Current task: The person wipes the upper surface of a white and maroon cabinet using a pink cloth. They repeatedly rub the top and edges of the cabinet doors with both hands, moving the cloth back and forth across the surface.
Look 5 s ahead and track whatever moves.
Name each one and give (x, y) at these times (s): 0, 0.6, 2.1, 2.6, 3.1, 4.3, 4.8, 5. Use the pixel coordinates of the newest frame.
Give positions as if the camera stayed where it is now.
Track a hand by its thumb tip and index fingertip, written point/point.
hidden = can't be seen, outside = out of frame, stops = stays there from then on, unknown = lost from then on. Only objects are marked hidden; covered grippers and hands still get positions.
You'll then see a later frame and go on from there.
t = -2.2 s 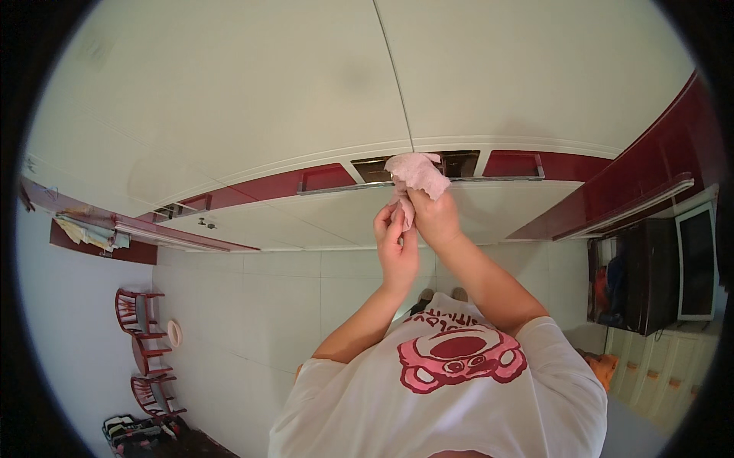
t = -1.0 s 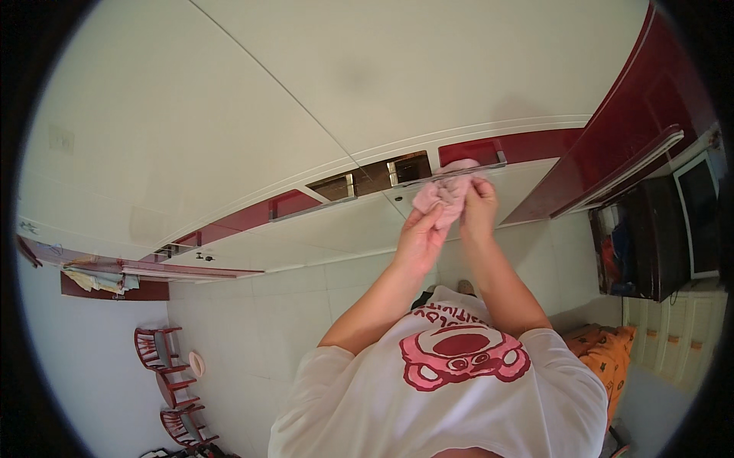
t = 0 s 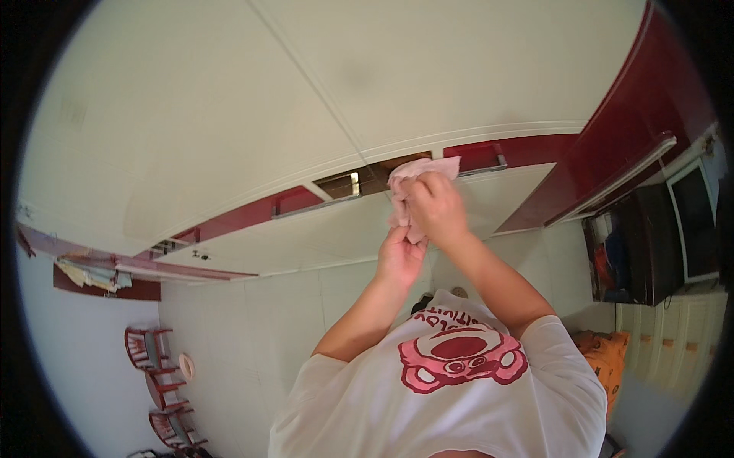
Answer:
pink cleaning cloth: (411, 183) (474, 184) (465, 171) (546, 155) (462, 157) (498, 182) (532, 162) (532, 166)
left hand: (405, 221)/(408, 207) (451, 215)/(451, 202) (436, 197)/(457, 195) (528, 192)/(527, 182) (459, 200)/(462, 187) (503, 202)/(498, 200) (534, 189)/(527, 184) (531, 194)/(526, 187)
right hand: (414, 197)/(409, 186) (494, 168)/(497, 160) (486, 151)/(493, 148) (563, 141)/(570, 137) (460, 160)/(464, 152) (503, 184)/(508, 174) (547, 152)/(554, 148) (546, 161)/(552, 157)

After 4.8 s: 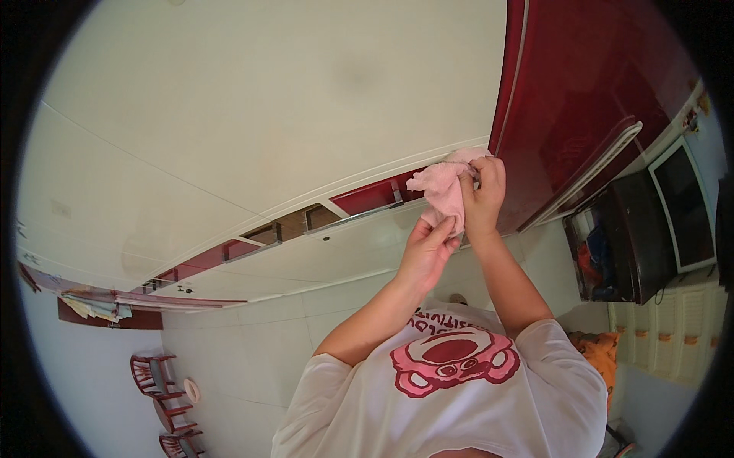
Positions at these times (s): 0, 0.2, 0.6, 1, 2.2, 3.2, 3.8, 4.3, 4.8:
pink cleaning cloth: (445, 187) (451, 190) (449, 186) (421, 213) (392, 220) (400, 218) (305, 244) (224, 267) (281, 254)
left hand: (447, 217)/(442, 211) (449, 220)/(445, 213) (437, 219)/(435, 212) (407, 231)/(409, 226) (393, 221)/(386, 211) (389, 222)/(387, 213) (295, 248)/(295, 244) (223, 269)/(218, 265) (292, 247)/(290, 244)
right hand: (465, 173)/(471, 167) (470, 180)/(476, 175) (468, 175)/(474, 170) (437, 210)/(442, 208) (410, 215)/(410, 216) (413, 223)/(410, 212) (301, 250)/(301, 241) (230, 269)/(228, 265) (303, 243)/(301, 244)

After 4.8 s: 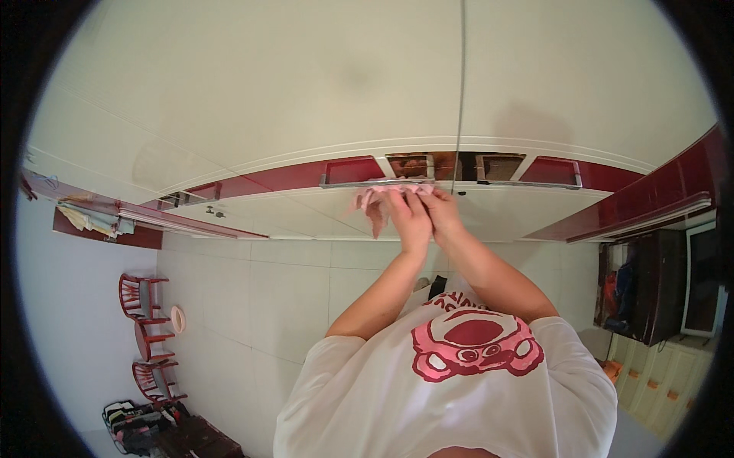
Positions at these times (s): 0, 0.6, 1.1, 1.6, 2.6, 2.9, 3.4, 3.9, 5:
pink cleaning cloth: (387, 196) (482, 194) (560, 207) (606, 92) hidden (660, 155) (595, 15) (193, 99) outside
left hand: (408, 191)/(404, 187) (506, 216)/(500, 198) (557, 248)/(555, 208) (555, 146)/(541, 88) unknown
right hand: (417, 190)/(412, 190) (513, 191)/(505, 189) (581, 203)/(570, 196) (632, 87)/(651, 83) unknown

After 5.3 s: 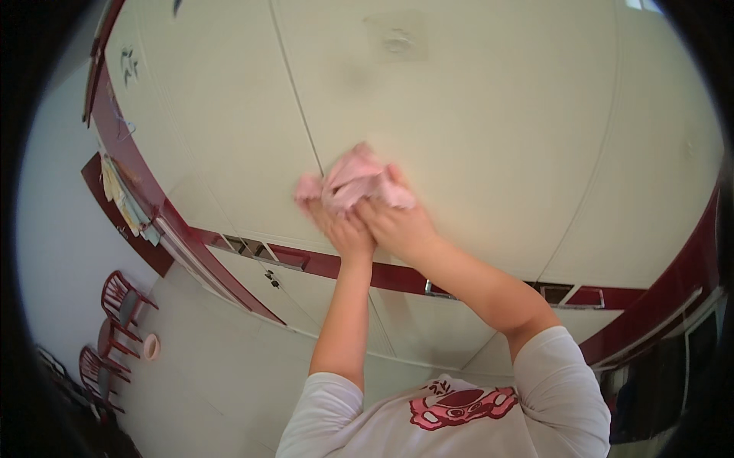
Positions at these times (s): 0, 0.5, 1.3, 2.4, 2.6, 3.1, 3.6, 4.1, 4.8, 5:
pink cleaning cloth: (353, 184) (445, 209) (661, 228) (425, 245) (472, 245) (411, 184) (409, 269) (588, 182) (490, 171) (407, 192)
left hand: (353, 200)/(326, 181) (448, 224)/(425, 201) (669, 244)/(676, 223) (428, 261)/(397, 250) (469, 269)/(438, 250) (412, 216)/(378, 195) (420, 285)/(406, 266) (592, 212)/(583, 165) (489, 190)/(460, 154) (413, 203)/(388, 183)
right hand: (364, 215)/(360, 201) (465, 235)/(457, 216) (637, 243)/(644, 239) (437, 259)/(435, 242) (479, 254)/(484, 240) (425, 203)/(432, 198) (414, 276)/(409, 263) (601, 232)/(620, 213) (475, 205)/(492, 171) (407, 228)/(415, 207)

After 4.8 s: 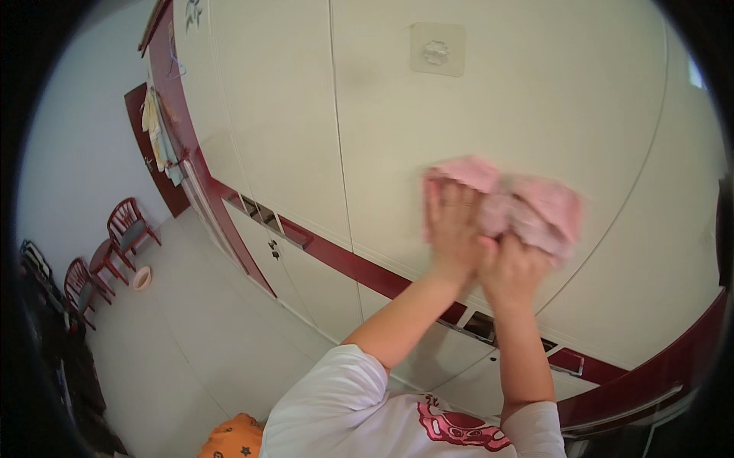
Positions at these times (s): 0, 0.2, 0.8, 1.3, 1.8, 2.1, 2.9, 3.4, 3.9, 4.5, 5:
pink cleaning cloth: (505, 206) (422, 204) (571, 105) (572, 150) (571, 150) (641, 206) (455, 141) (387, 252) (573, 268) (569, 332) (466, 301)
left hand: (499, 225)/(480, 182) (424, 216)/(408, 190) (574, 117)/(549, 45) (562, 142)/(556, 82) (563, 121)/(552, 69) (633, 222)/(650, 185) (455, 153)/(442, 103) (410, 267)/(396, 241) (569, 273)/(576, 235) (563, 344)/(576, 327) (464, 304)/(457, 281)
right hand: (480, 235)/(507, 207) (410, 238)/(424, 220) (554, 175)/(586, 150) (562, 206)/(587, 183) (558, 212)/(578, 190) (624, 240)/(640, 215) (426, 187)/(447, 156) (392, 282)/(392, 264) (559, 297)/(576, 274) (551, 348)/(562, 338) (459, 326)/(467, 312)

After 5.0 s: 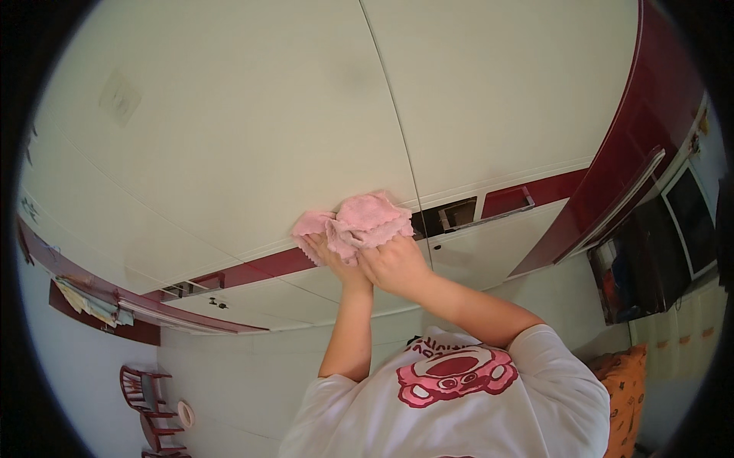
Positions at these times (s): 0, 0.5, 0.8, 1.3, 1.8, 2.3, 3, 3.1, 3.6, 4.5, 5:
pink cleaning cloth: (356, 224) (481, 112) (551, 135) (507, 159) (559, 97) (561, 180) (436, 220) (445, 222) (545, 188) (436, 216) (472, 197)
left hand: (359, 228)/(339, 213) (481, 126)/(474, 86) (568, 145)/(576, 121) (507, 177)/(507, 141) (553, 111)/(555, 73) (570, 194)/(578, 169) (440, 242)/(419, 213) (450, 245)/(431, 219) (536, 218)/(533, 198) (445, 240)/(427, 216) (489, 218)/(477, 194)
right hand: (364, 252)/(359, 236) (480, 151)/(487, 115) (550, 164)/(557, 144) (496, 193)/(503, 168) (554, 128)/(563, 101) (556, 200)/(559, 186) (435, 253)/(435, 227) (448, 248)/(449, 221) (539, 202)/(545, 186) (427, 254)/(429, 223) (468, 228)/(470, 199)

